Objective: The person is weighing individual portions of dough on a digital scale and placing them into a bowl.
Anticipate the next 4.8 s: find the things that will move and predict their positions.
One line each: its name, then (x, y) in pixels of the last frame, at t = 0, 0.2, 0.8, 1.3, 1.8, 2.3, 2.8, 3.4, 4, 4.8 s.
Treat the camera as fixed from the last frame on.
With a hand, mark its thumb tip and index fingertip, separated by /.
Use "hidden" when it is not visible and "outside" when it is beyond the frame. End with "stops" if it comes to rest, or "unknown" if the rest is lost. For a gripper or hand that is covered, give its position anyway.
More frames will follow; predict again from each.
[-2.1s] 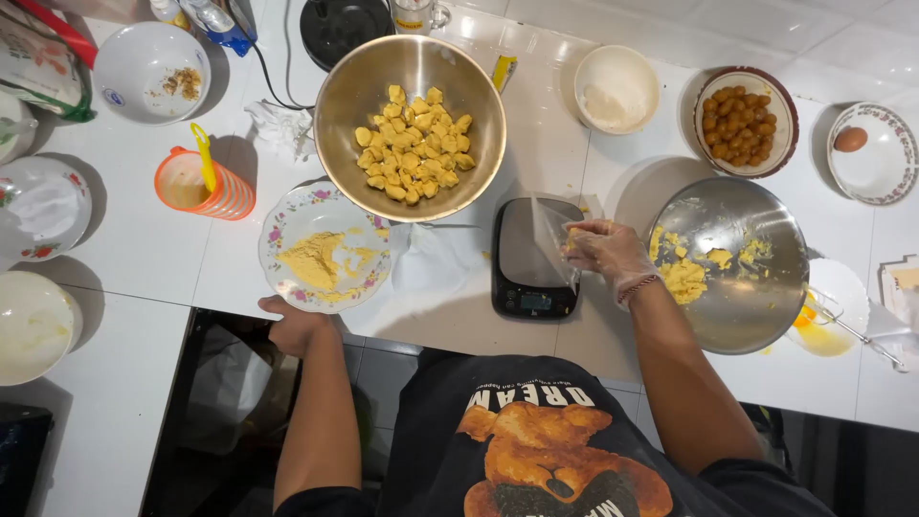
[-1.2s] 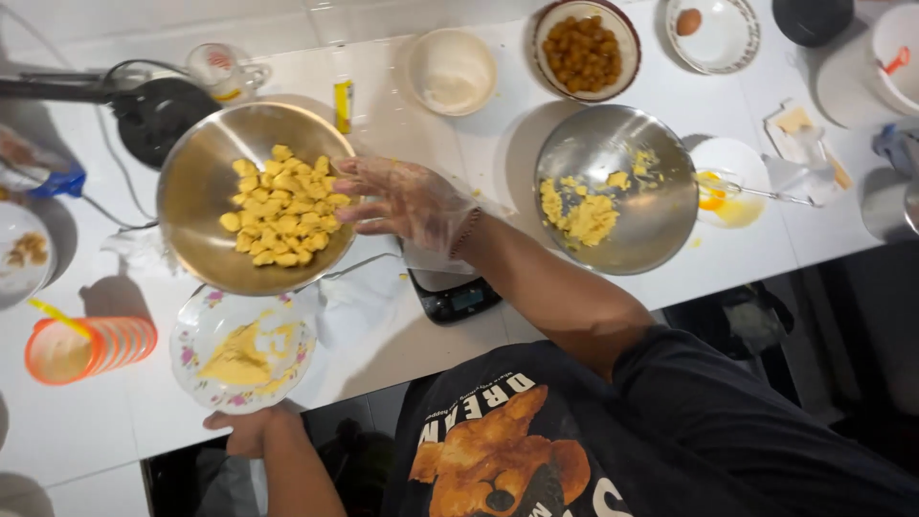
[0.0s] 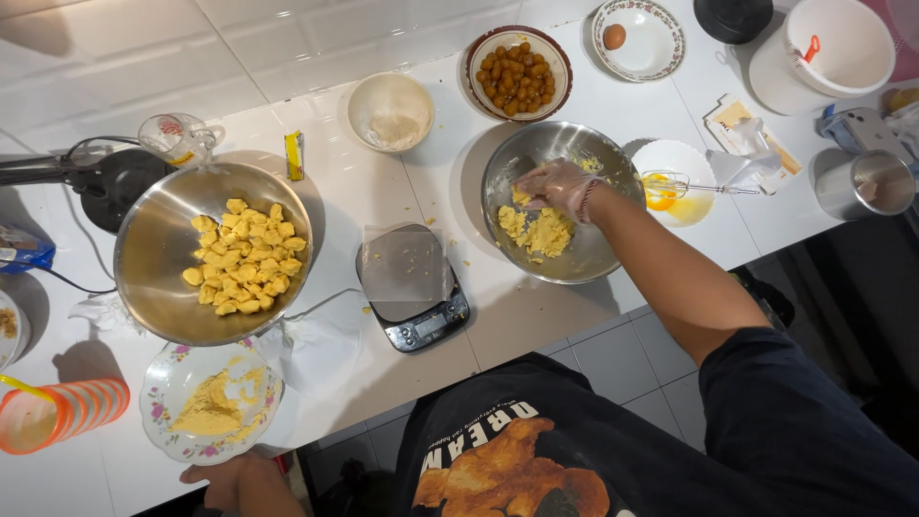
small yellow dough portion: (521, 194) (518, 200) (411, 268) (411, 268) (411, 268) (412, 270) (406, 270) (406, 270) (416, 263) (360, 262)
left hand: (174, 463)/(213, 461) (177, 479)/(217, 475) (185, 467)/(234, 460) (183, 464)/(233, 456) (182, 465)/(234, 453) (186, 468)/(238, 457) stops
right hand: (517, 191)/(512, 182) (524, 203)/(519, 182) (437, 255)/(419, 247) (433, 262)/(428, 251) (420, 274)/(425, 258) (429, 273)/(429, 270) (493, 225)/(482, 217) (474, 224)/(479, 210) (416, 264)/(418, 250) (346, 211)/(357, 250)

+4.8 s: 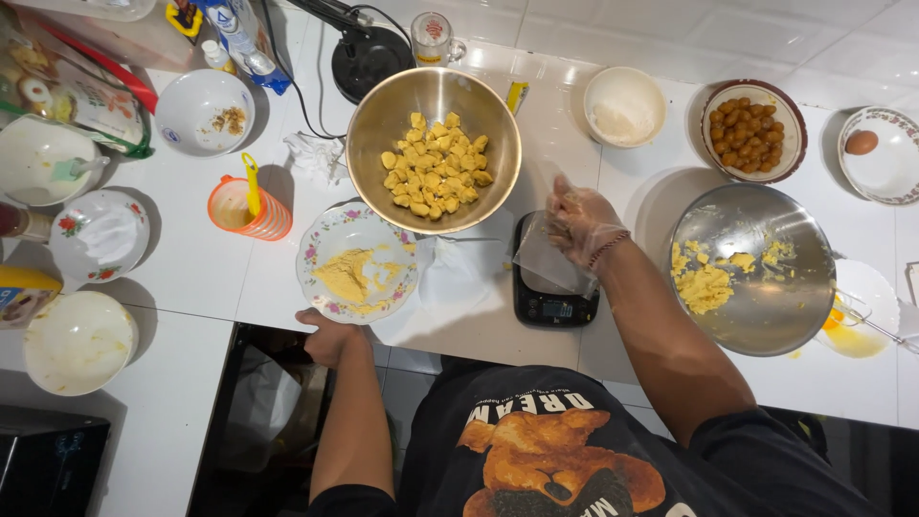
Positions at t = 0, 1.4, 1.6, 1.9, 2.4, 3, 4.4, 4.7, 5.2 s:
small yellow dough portion: hidden hidden hidden hidden (767, 258) (710, 250) (573, 253) stops
left hand: (299, 312)/(336, 327) (299, 320)/(309, 335) (303, 319)/(319, 328) (298, 319)/(314, 329) (297, 314)/(315, 322) (293, 318)/(310, 330) (310, 311)/(338, 325) (315, 314)/(345, 325) (302, 318)/(337, 326)
right hand: (560, 171)/(553, 209) (684, 285)/(682, 287) (690, 277)/(694, 294) (728, 253)/(732, 243) (768, 252)/(755, 244) (690, 256)/(696, 254) (601, 254)/(598, 237) (722, 272)/(717, 250) (743, 268)/(756, 263)

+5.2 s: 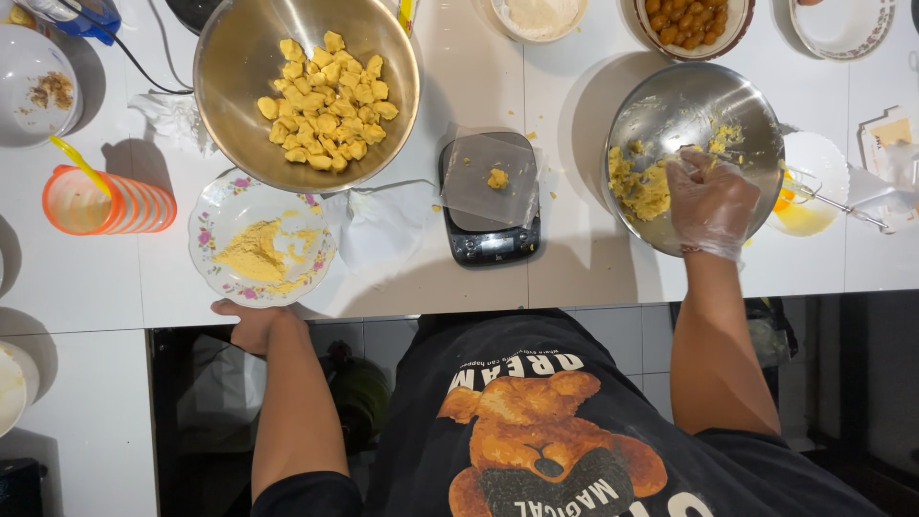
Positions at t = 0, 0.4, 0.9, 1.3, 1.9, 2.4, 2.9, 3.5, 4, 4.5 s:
small yellow dough portion: (497, 180) (492, 183) (531, 156) (390, 126) hidden hidden hidden hidden hidden hidden
small yellow dough portion: hidden hidden hidden hidden hidden hidden (645, 144) (483, 180) (491, 183) (491, 183)
left hand: (214, 306)/(261, 305) (216, 297)/(266, 306) (208, 299)/(263, 305) (210, 297)/(264, 305) (219, 297)/(254, 310) (206, 304)/(237, 311) (204, 304)/(241, 306) (205, 297)/(252, 308) stops
right hand: (678, 162)/(690, 154) (492, 180)/(505, 174) (544, 129)/(526, 144) (422, 66)/(380, 104) (693, 132)/(698, 119) (610, 180)/(628, 176) (653, 143)/(650, 131) (481, 187)/(479, 175) (503, 212)/(507, 206) (502, 190)/(508, 189)

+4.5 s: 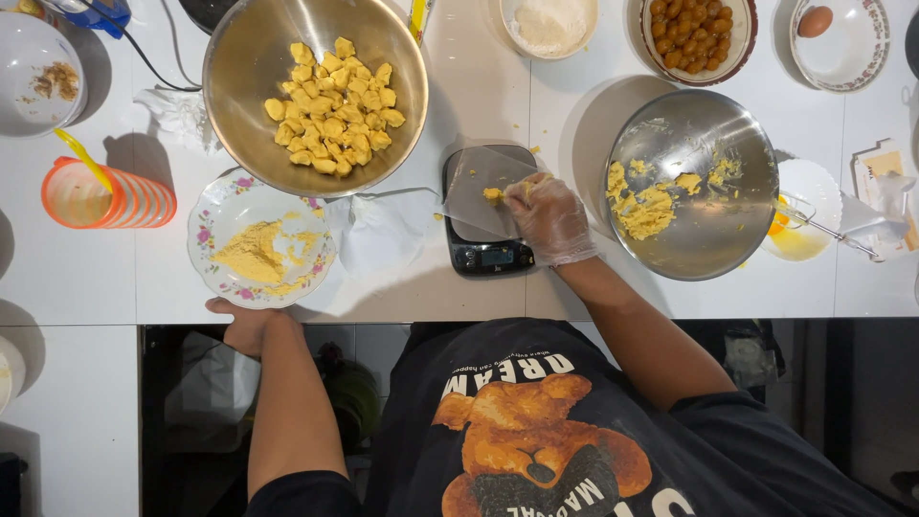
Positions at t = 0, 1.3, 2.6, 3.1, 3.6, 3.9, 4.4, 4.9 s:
small yellow dough portion: (492, 192) (492, 192) (492, 192) (496, 193) (493, 147) hidden hidden hidden
left hand: (208, 296)/(254, 308) (211, 291)/(254, 307) (209, 297)/(257, 310) (207, 301)/(262, 310) (208, 299)/(263, 307) (206, 299)/(257, 309) (200, 306)/(234, 316) (201, 304)/(233, 311)
right hand: (502, 201)/(509, 200) (623, 174)/(621, 169) (646, 168)/(659, 175) (487, 198)/(495, 190) (511, 137)/(494, 126) (493, 107)/(469, 65) (632, 202)/(648, 152) (609, 203)/(628, 198)

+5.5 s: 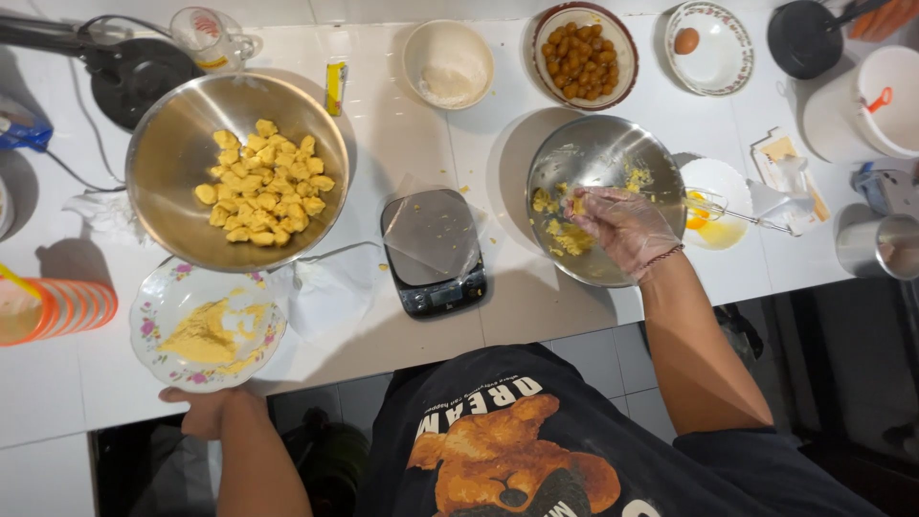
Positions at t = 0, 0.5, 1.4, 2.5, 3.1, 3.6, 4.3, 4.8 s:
small yellow dough portion: (579, 205) (440, 238) stops
left hand: (158, 397)/(205, 394) (160, 390)/(207, 397) (170, 387)/(223, 388) stops
right hand: (580, 205)/(575, 196) (478, 207)/(478, 206) (519, 224)/(523, 216) (459, 230)/(450, 234) (462, 229)/(455, 223) (454, 241)/(455, 230) (478, 225)/(470, 218) (546, 205)/(545, 187)

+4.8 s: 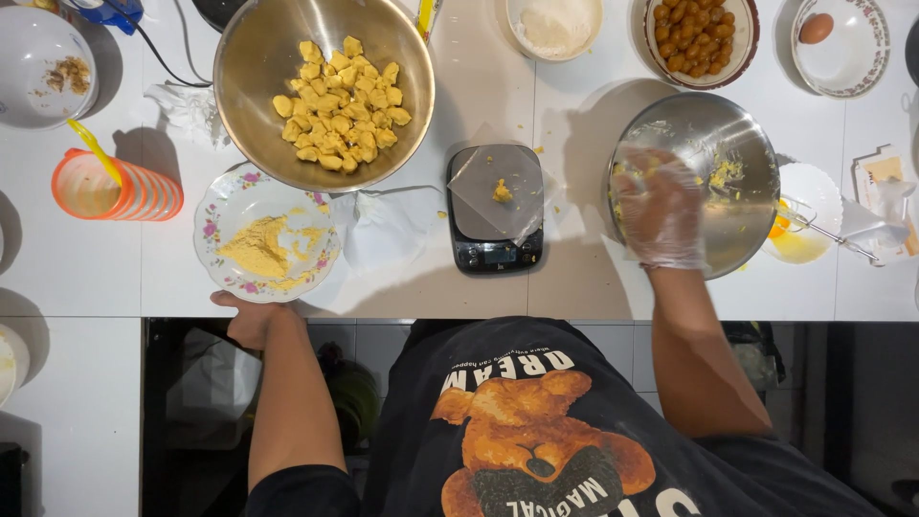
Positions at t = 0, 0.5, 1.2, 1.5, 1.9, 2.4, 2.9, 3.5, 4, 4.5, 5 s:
small yellow dough portion: hidden hidden hidden hidden hidden hidden (645, 181) (649, 175) (503, 196) stops
left hand: (215, 288)/(261, 301) (214, 288)/(263, 301) (211, 290)/(263, 303) (203, 296)/(241, 312) (204, 298)/(235, 308) (207, 295)/(245, 299) (204, 296)/(241, 302) (207, 294)/(248, 301) (213, 291)/(259, 302) stops
right hand: (619, 176)/(623, 156) (495, 195)/(494, 182) (511, 137)/(528, 182) (468, 84)/(404, 98) (610, 163)/(627, 159) (605, 187)/(606, 181) (631, 174)/(647, 167) (658, 172)/(653, 160) (515, 192)/(513, 170) (597, 175)/(598, 167) (590, 184)/(600, 174)

